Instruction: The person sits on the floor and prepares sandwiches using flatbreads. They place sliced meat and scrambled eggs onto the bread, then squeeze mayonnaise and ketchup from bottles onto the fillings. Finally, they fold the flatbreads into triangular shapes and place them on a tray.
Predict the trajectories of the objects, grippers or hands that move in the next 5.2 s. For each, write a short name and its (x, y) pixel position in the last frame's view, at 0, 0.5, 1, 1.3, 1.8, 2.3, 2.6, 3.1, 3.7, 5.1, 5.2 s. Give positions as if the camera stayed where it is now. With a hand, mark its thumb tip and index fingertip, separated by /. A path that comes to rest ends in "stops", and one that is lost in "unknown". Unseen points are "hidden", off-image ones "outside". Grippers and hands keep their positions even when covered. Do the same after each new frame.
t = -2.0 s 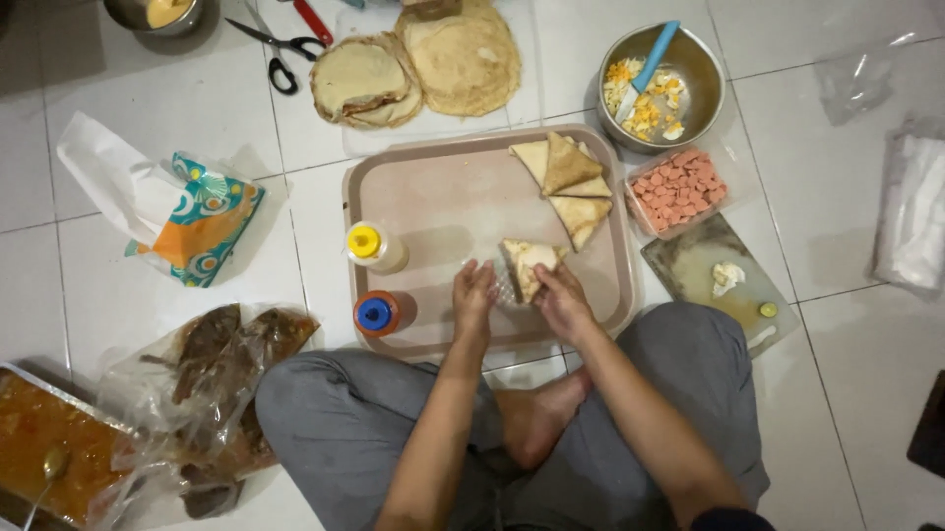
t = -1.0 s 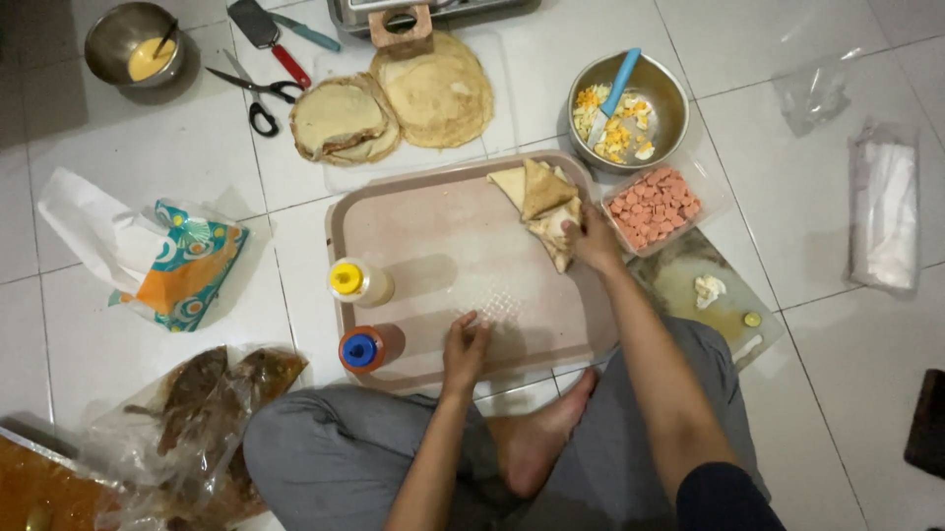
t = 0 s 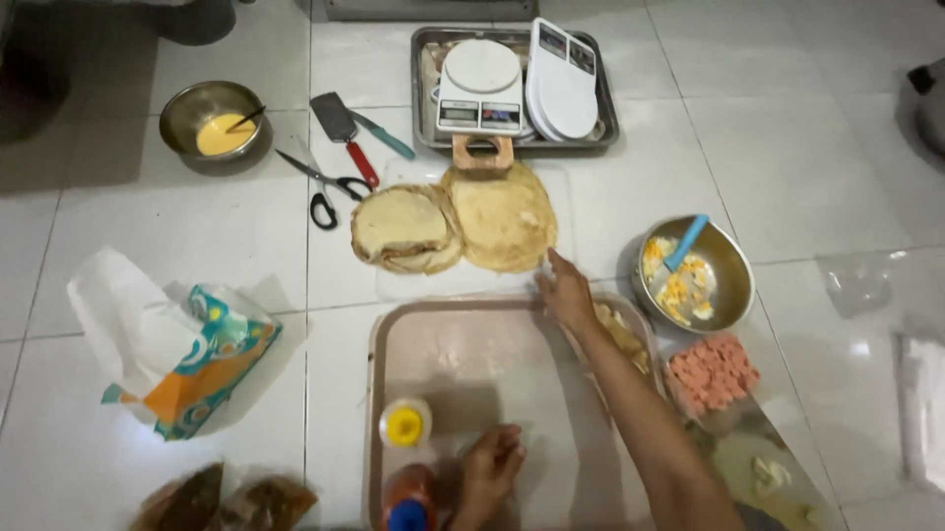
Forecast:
round thin flatbread: (501, 217) (495, 218) (497, 218) (496, 215) (501, 212) (501, 295) (504, 311) (503, 312) (497, 339) (550, 465) (551, 460)
left hand: (520, 449)/(516, 435) (518, 433)/(516, 424) (519, 436)/(516, 424) (520, 434)/(516, 422) (474, 286)/(476, 291) (493, 298)/(491, 292) (496, 321)/(489, 314) (495, 284)/(455, 276) (490, 296)/(479, 290) (525, 518)/(523, 486) (525, 517)/(525, 485)
right hand: (539, 274)/(552, 248) (532, 205)/(534, 192) (536, 207)/(539, 208) (514, 213)/(531, 209) (501, 259)/(493, 245) (531, 332)/(536, 309) (550, 312)/(513, 323) (507, 327)/(511, 323) (492, 352)/(495, 350) (584, 463)/(590, 457) (586, 457)/(594, 452)

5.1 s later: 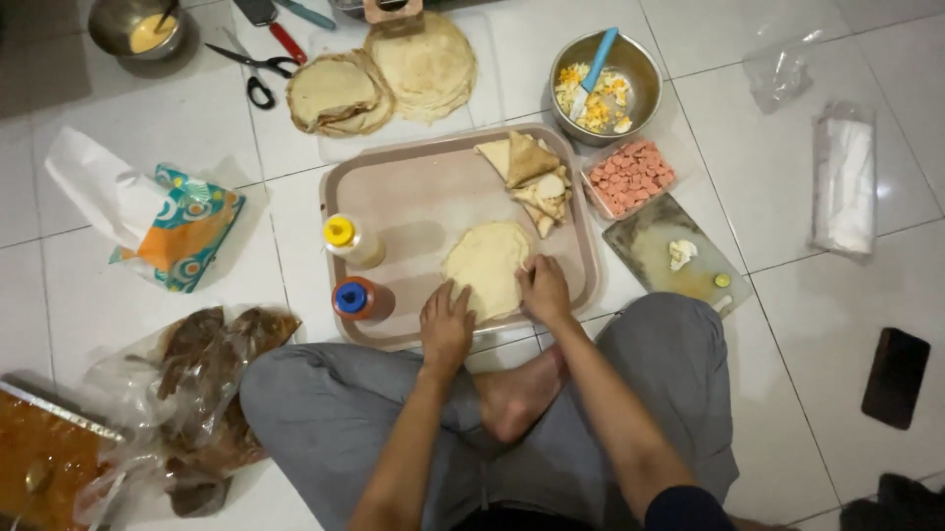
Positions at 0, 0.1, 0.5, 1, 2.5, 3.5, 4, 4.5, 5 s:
left hand: (473, 314)/(468, 290) (474, 313)/(469, 288) (473, 311)/(469, 289) (511, 324)/(509, 310) (521, 328)/(517, 306) (492, 315)/(490, 293) (494, 305)/(494, 292) (493, 306)/(491, 285) (491, 309)/(491, 294)
right hand: (520, 267)/(529, 266) (521, 261)/(532, 261) (543, 287)/(553, 265) (523, 291)/(536, 289) (600, 192)/(600, 186) (520, 306)/(507, 284) (515, 299)/(513, 294) (522, 292)/(516, 286) (517, 312)/(514, 310)

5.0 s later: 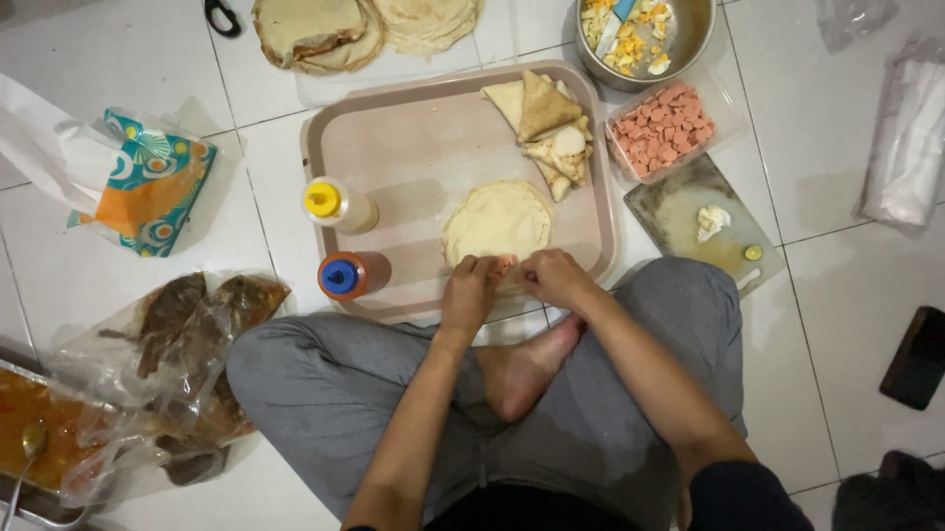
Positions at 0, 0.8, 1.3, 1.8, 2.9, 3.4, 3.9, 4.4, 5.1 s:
left hand: (494, 279)/(495, 263) (481, 289)/(481, 272) (481, 290)/(480, 277) (482, 289)/(482, 262) (486, 270)/(479, 265) (493, 270)/(493, 255) (493, 269)/(486, 241) (443, 207)/(419, 184) (443, 198)/(417, 177)
right hand: (523, 283)/(519, 280) (529, 277)/(512, 270) (532, 269)/(518, 259) (527, 261)/(519, 253) (583, 197)/(587, 178) (509, 272)/(503, 249) (519, 249)/(517, 236) (649, 72)/(653, 54) (615, 35)/(618, 27)

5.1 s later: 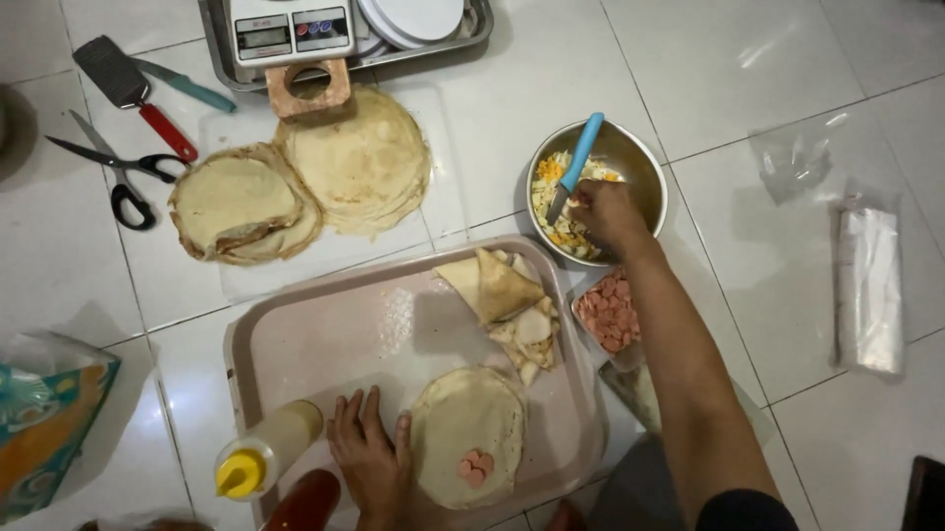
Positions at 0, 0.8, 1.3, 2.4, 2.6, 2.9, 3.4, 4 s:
pinch of chopped egg: hidden (493, 423) (478, 450) (474, 460) (473, 451) stops
left hand: (403, 417)/(371, 392) (402, 444)/(387, 420) (464, 478)/(464, 451) (471, 486)/(466, 481) (464, 478)/(460, 466) (458, 477)/(454, 450) (454, 473)/(461, 450) (441, 476)/(438, 443)
right hand: (574, 211)/(576, 202) (495, 436)/(489, 425) (494, 478)/(475, 454) (475, 480)/(479, 475) (484, 470)/(484, 464) (495, 470)/(482, 461) (493, 468)/(482, 452) (525, 424)/(527, 404)

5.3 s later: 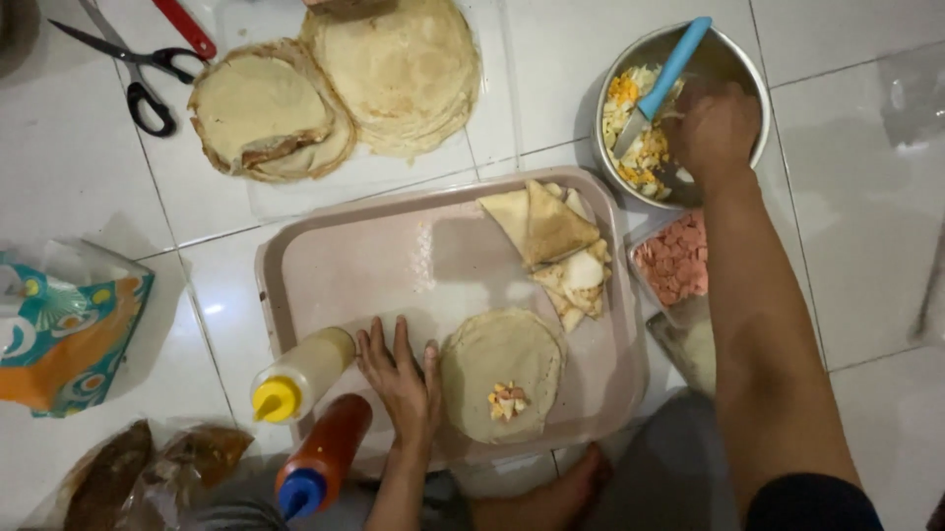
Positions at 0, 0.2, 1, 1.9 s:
left hand: (428, 349)/(399, 321) (425, 352)/(399, 326) (485, 419)/(487, 398) (356, 529)/outside
right hand: (678, 120)/(686, 110) (683, 151)/(672, 148) (516, 400)/(507, 393) (505, 435)/(510, 426)

